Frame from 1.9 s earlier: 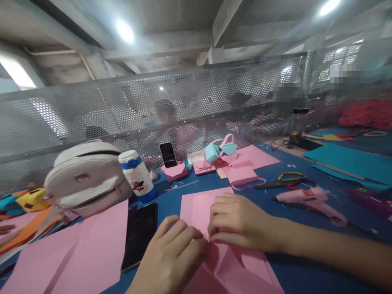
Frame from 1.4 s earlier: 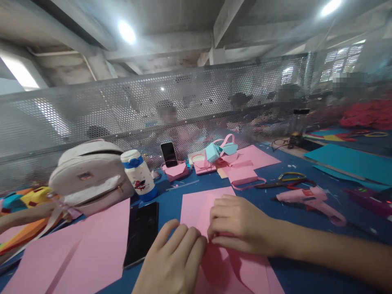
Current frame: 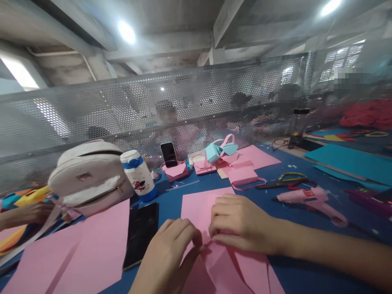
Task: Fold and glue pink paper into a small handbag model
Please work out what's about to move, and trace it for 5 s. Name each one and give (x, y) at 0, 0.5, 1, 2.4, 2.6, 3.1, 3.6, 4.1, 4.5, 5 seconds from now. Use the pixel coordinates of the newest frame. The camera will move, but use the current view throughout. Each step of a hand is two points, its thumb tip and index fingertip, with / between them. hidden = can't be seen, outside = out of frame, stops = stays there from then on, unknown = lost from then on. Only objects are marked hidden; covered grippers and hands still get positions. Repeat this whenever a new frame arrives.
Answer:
folded pink paper handbag piece: (225, 266) (225, 265) (225, 269) (231, 265) (232, 264) (228, 266) (231, 266) (234, 267) (228, 262) (229, 268)
left hand: (199, 240)/(200, 247) (200, 235)/(197, 243) (202, 244)/(198, 251) (202, 242)/(206, 249) (203, 240)/(206, 248) (194, 236)/(197, 246) (187, 239)/(195, 248) (187, 239)/(193, 250) (184, 237)/(191, 246) (191, 235)/(199, 245)
right hand: (210, 237)/(213, 238) (210, 235)/(213, 234) (210, 241)/(213, 240) (210, 232)/(215, 233) (211, 230)/(213, 233) (210, 233)/(213, 236) (209, 232)/(213, 235) (209, 229)/(213, 234) (210, 224)/(208, 229) (216, 229)/(214, 234)

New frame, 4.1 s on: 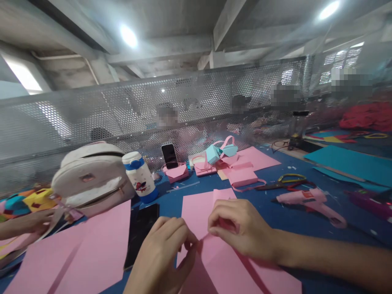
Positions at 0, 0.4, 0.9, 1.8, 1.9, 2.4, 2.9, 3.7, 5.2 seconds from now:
folded pink paper handbag piece: (233, 265) (227, 260) (228, 266) (228, 265) (228, 265) (228, 263) (229, 262) (226, 256) (234, 273)
left hand: (187, 238)/(193, 249) (185, 236)/(191, 245) (191, 234)/(198, 244) (190, 236)/(196, 244) (190, 236)/(196, 244) (190, 235)/(196, 244) (189, 235)/(195, 246) (185, 233)/(193, 244) (215, 243)/(217, 230)
right hand: (209, 228)/(212, 233) (210, 223)/(208, 228) (215, 228)/(214, 234) (221, 229)/(220, 231) (221, 229)/(220, 231) (222, 229)/(220, 231) (224, 228)/(221, 231) (225, 219)/(224, 220) (206, 259)/(210, 247)

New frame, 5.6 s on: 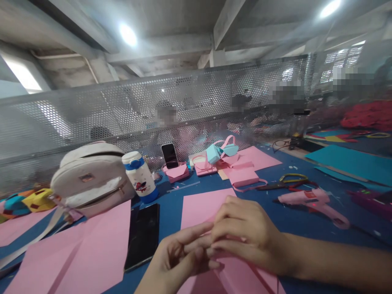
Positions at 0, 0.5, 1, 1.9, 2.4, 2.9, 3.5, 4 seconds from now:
folded pink paper handbag piece: (236, 273) (232, 254) (233, 255) (235, 256) (234, 253) (235, 250) (235, 252) (238, 250)
left hand: (206, 245)/(213, 226) (206, 234)/(205, 213) (207, 239)/(213, 228) (204, 241)/(217, 237) (200, 242)/(216, 236) (198, 242)/(216, 237) (207, 243)/(208, 226) (200, 241)/(207, 221)
right hand: (213, 244)/(212, 242) (214, 214)/(215, 216) (213, 215)/(217, 218) (220, 218)/(220, 221) (219, 218)/(218, 219) (217, 217)/(221, 217) (215, 221)/(218, 219) (216, 205)/(220, 213)

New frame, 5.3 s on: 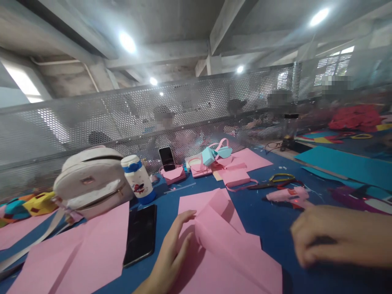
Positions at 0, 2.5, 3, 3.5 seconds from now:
folded pink paper handbag piece: (228, 243) (207, 261) (199, 240) (197, 228)
left hand: (189, 233)/(194, 215) (201, 233)/(204, 225) (178, 199)/(178, 183) (207, 284)/(214, 261)

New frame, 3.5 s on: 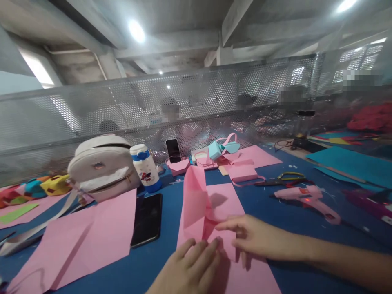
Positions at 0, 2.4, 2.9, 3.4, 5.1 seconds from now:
right hand: (234, 246)/(212, 229) (227, 233)/(211, 229) (226, 231)/(211, 229) (218, 239)/(210, 227) (222, 216)/(223, 221)

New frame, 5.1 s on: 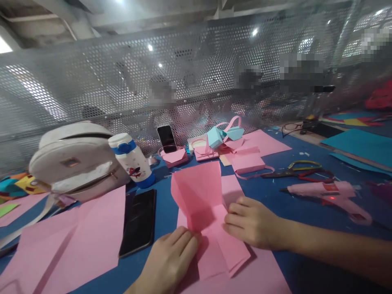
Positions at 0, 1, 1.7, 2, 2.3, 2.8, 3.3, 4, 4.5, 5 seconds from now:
folded pink paper handbag piece: (207, 219) (202, 203) (205, 198) (204, 197) (204, 196) (203, 192) (199, 191) stops
left hand: (199, 245)/(200, 244) (193, 232)/(199, 208) (191, 224)/(209, 209) (207, 248)/(216, 235) (219, 269)/(212, 230) (217, 266)/(212, 227) (217, 266)/(216, 220) (207, 250)/(209, 223) unknown
right hand: (228, 224)/(228, 228) (234, 214)/(224, 218) (225, 207)/(215, 198) (230, 206)/(215, 197) (230, 207)/(214, 196) (229, 211)/(218, 197) (223, 224)/(211, 217) (219, 219)/(208, 210) (222, 216)/(212, 208) (224, 219)/(215, 213)

